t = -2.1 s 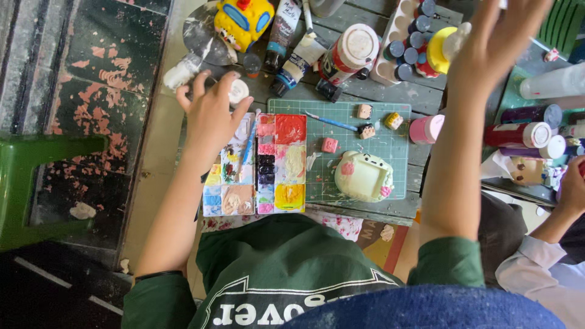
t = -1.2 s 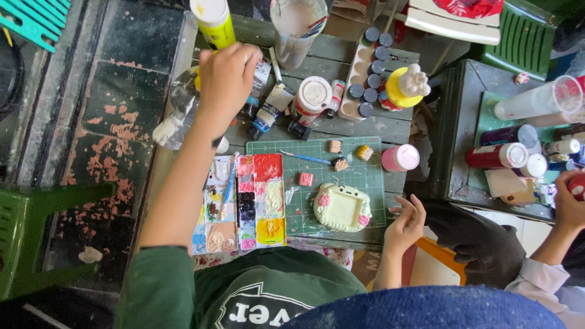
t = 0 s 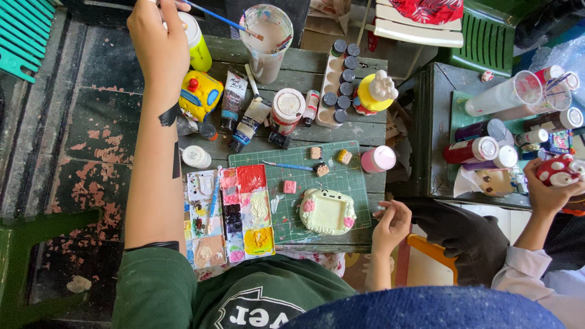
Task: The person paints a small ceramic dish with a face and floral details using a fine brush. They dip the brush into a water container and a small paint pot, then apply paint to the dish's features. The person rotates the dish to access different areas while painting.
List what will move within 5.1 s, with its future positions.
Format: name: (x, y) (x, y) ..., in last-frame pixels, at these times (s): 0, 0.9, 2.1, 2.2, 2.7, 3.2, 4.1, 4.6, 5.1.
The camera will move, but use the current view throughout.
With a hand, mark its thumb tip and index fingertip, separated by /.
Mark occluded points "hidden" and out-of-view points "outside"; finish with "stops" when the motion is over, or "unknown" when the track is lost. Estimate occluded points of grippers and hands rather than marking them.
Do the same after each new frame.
blue-handled paintbrushes: (219, 18) (277, 47) (271, 48) (271, 50) (265, 36) (265, 40) (266, 45) (258, 33) (244, 31)
left hand: outside/(176, 4) (278, 53)/(277, 49) (273, 58)/(274, 49) (275, 58)/(273, 53) (264, 20)/(258, 21) (259, 26)/(264, 26) (266, 31)/(271, 19) (257, 9)/outside (238, 7)/outside
right hand: (391, 206)/(393, 201) (389, 206)/(390, 201) (386, 204)/(387, 199) (386, 204)/(387, 199) (386, 203)/(386, 199) (385, 203)/(385, 198) (383, 203)/(383, 199) (383, 203)/(383, 199) (355, 156)/(354, 148)

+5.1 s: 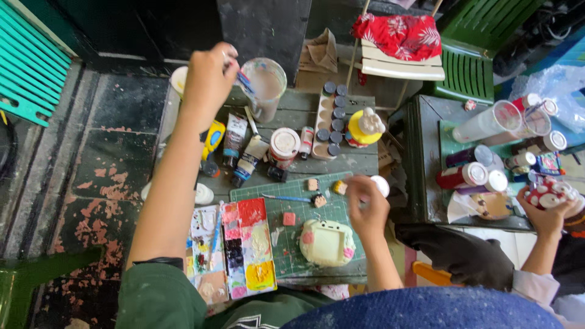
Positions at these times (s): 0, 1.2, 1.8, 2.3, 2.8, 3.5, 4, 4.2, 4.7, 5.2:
thin brown fine paintbrush: hidden (277, 91) hidden hidden (275, 77) (282, 166) (285, 222) (287, 243) (306, 271) (307, 281)
left hand: (239, 62)/(235, 55) (251, 94)/(252, 76) (241, 100)/(250, 97) (243, 95)/(250, 92) (241, 93)/(249, 85) (162, 210)/(161, 196) (151, 276)/(148, 266) (159, 275)/(155, 265) (180, 277)/(176, 266) (193, 268)/(190, 258)
right hand: (352, 188)/(350, 180) (284, 80)/(281, 75) (265, 111)/(261, 104) (268, 111)/(263, 100) (288, 65)/(288, 64) (314, 55)/(318, 53) (317, 217)/(312, 212) (284, 245)/(280, 242) (324, 267)/(319, 265) (294, 275)/(292, 273)

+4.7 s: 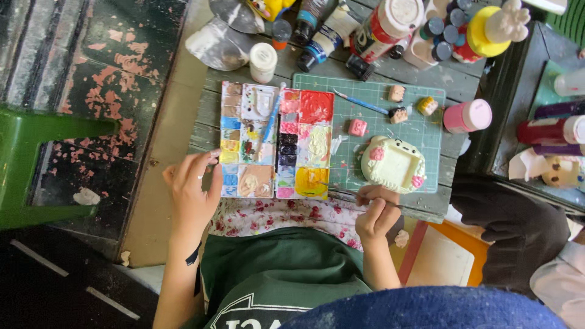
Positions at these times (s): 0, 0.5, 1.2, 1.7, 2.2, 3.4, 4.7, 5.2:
pale green ceramic dish with face and pink flowers: (393, 164) (393, 164) (393, 164) (393, 164) (393, 164) (380, 172) (364, 166) (364, 166)
thin brown fine paintbrush: (356, 195) (358, 205) (356, 211) (413, 221) (421, 237) (413, 203) (400, 243) (401, 242)
left hand: (218, 167)/(217, 153) (236, 160)/(235, 147) (275, 162)/(278, 149) (310, 168)/(314, 154) (350, 195)/(347, 181) (345, 208)/(339, 200) (363, 218)/(361, 212) (360, 221)/(362, 211)
right hand: (380, 195)/(373, 192) (343, 196)/(343, 193) (344, 204)/(343, 201) (420, 219)/(412, 218) (437, 235)/(427, 237) (439, 198)/(430, 204) (389, 222)/(392, 221) (389, 219)/(390, 217)

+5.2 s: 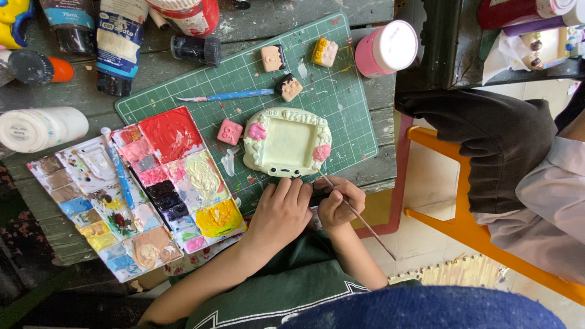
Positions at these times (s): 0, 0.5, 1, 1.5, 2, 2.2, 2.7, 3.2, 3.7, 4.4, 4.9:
thin brown fine paintbrush: (356, 213) (357, 214) (357, 212) (358, 212) (360, 212) (359, 211) (359, 213) (358, 211) (355, 210) (361, 203) (362, 206)
right hand: (336, 192)/(340, 185) (335, 191)/(340, 184) (335, 189)/(339, 183) (337, 189)/(340, 184) (339, 190)/(342, 184) (337, 188)/(340, 182) (337, 188)/(340, 183) (338, 189)/(341, 183) (340, 188)/(344, 182) (345, 181)/(344, 178) (345, 184)/(345, 179)

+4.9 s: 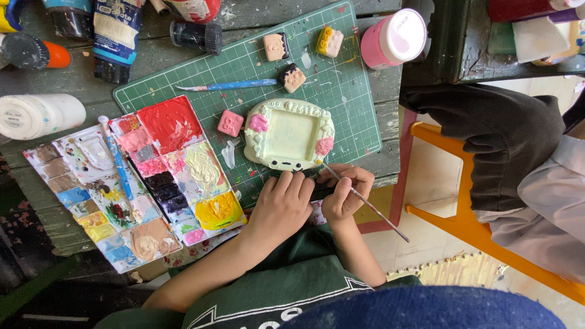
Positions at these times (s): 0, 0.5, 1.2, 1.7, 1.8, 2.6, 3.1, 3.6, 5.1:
thin brown fine paintbrush: (364, 200) (359, 206) (358, 207) (358, 207) (359, 207) (354, 210) stops
right hand: (347, 177)/(348, 172) (345, 183)/(347, 178) (343, 181)/(346, 177) (345, 181)/(346, 176) (344, 181)/(347, 177) (339, 182)/(342, 178) stops

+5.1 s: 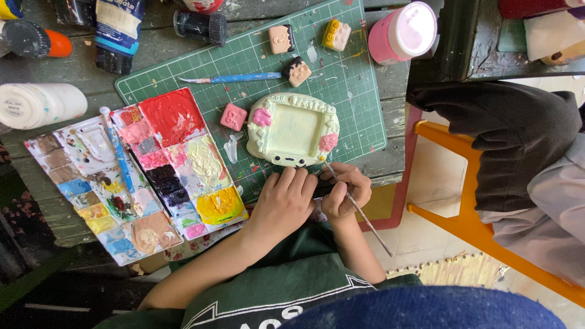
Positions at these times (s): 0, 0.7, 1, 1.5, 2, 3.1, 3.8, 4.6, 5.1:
pale green ceramic dish with face and pink flowers: (292, 129) (292, 129) (292, 129) (291, 125) (299, 119) stops
thin brown fine paintbrush: (357, 207) (360, 206) (363, 207) (375, 199) (369, 195) (372, 185) (374, 184) (378, 181) (373, 184)
left hand: (309, 196)/(306, 189) (310, 196)/(306, 188) (309, 195)/(306, 187) (292, 187)/(284, 177) (319, 191)/(316, 173) stops
right hand: (343, 180)/(346, 175) (345, 178)/(347, 174) (353, 180)/(354, 175) (354, 176)/(357, 171) (349, 167)/(360, 167) (346, 162)/(356, 158) (346, 162)/(354, 158) (353, 160)/(360, 158) (347, 160)/(355, 157)

